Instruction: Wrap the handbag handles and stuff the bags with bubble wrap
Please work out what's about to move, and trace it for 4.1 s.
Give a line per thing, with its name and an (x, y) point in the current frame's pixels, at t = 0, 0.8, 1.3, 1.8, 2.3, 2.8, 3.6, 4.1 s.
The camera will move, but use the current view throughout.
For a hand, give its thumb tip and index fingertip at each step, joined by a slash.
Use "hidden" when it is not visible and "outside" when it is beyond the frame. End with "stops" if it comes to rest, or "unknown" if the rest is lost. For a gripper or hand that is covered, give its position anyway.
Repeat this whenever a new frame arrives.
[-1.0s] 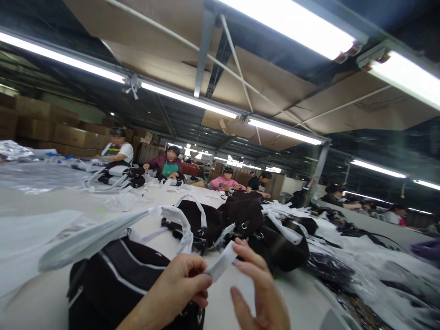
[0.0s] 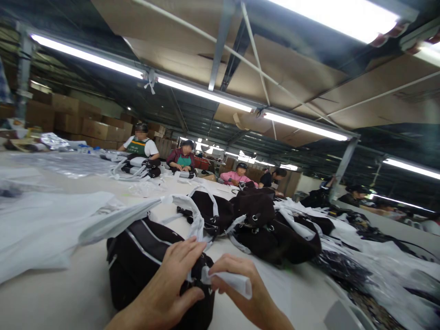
black handbag with grey trim: (148, 270) (160, 290) (138, 269) (162, 255) (178, 266) (175, 264) (178, 262) (180, 261)
small white foam strip: (230, 281) outside outside (115, 321) (98, 309) (98, 300) (122, 261) (126, 255)
left hand: (193, 289)/(208, 246) (160, 316)/(168, 299) unknown
right hand: (212, 277)/(209, 280) (181, 289)/(159, 273) (150, 314)/(103, 321) (154, 297)/(157, 290) (141, 306)/(126, 270) (136, 292)/(131, 283) (128, 265)/(119, 260) (132, 261)/(121, 258)

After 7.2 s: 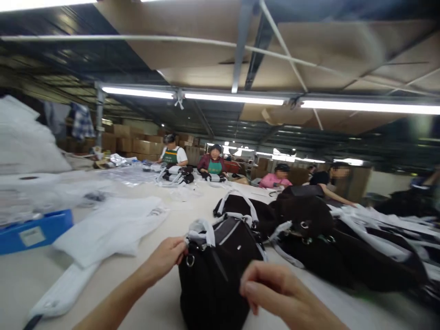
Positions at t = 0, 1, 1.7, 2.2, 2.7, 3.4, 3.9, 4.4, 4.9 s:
small white foam strip: (186, 242) (177, 240) (178, 238) (182, 239) (182, 244) (181, 244) (182, 245) (182, 247) (187, 234)
left hand: (189, 242)/(185, 257) (179, 244)/(185, 256) (177, 250)/(183, 246) (183, 246)/(178, 256) (190, 251)/(181, 251) (186, 248)/(179, 251) (186, 250)/(178, 251) (185, 249)/(177, 250) (182, 249)/(185, 254)

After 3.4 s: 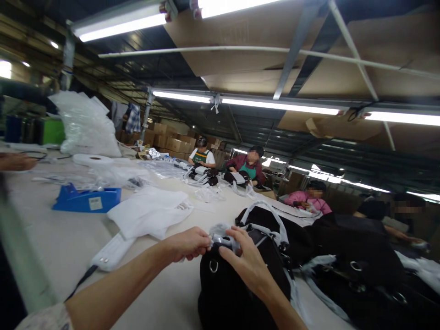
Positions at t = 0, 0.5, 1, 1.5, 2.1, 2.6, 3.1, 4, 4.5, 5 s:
black handbag with grey trim: (244, 280) (244, 281) (245, 280) (246, 277) (250, 271) (253, 275) (257, 276) (260, 268) (245, 210) (236, 178)
small white foam strip: (210, 242) (210, 243) (210, 245) (216, 233) (213, 234) (216, 239) hidden hidden hidden hidden
left hand: (215, 247)/(206, 248) (214, 249)/(206, 248) (214, 248)/(205, 246) (209, 247)/(211, 252) (212, 251)/(216, 252) (216, 251)/(218, 251) (212, 244)/(210, 254) (212, 254)/(209, 264) unknown
right hand: (222, 248)/(223, 234) (222, 241)/(221, 246) (214, 261)/(208, 266) (221, 226)/(211, 223) (216, 242)/(206, 233) (219, 242)/(209, 226) (220, 246)/(212, 246) (210, 251)/(206, 246) unknown

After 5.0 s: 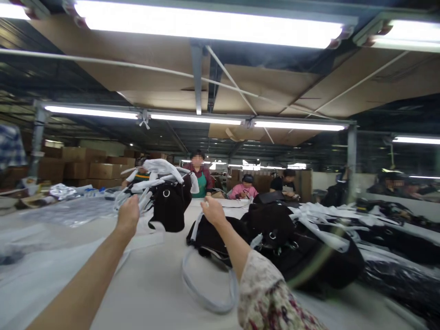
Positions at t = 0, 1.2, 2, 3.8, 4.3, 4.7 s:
black handbag with grey trim: (165, 202) (157, 218) (157, 218) hidden hidden hidden
black handbag with tan lining: hidden (195, 302) outside (212, 324) (183, 325) outside
left hand: (142, 197)/(145, 197) (148, 291)/(152, 299) outside (184, 228)/(176, 240) (163, 240)/(158, 255) outside

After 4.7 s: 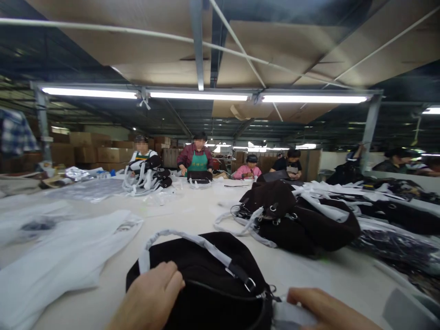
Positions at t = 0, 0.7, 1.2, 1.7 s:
black handbag with tan lining: (203, 284) (200, 287) (208, 313) (213, 282)
left hand: (176, 276)/(177, 289) (161, 241)/(159, 251) (180, 283)/(173, 295) (186, 259)/(177, 269)

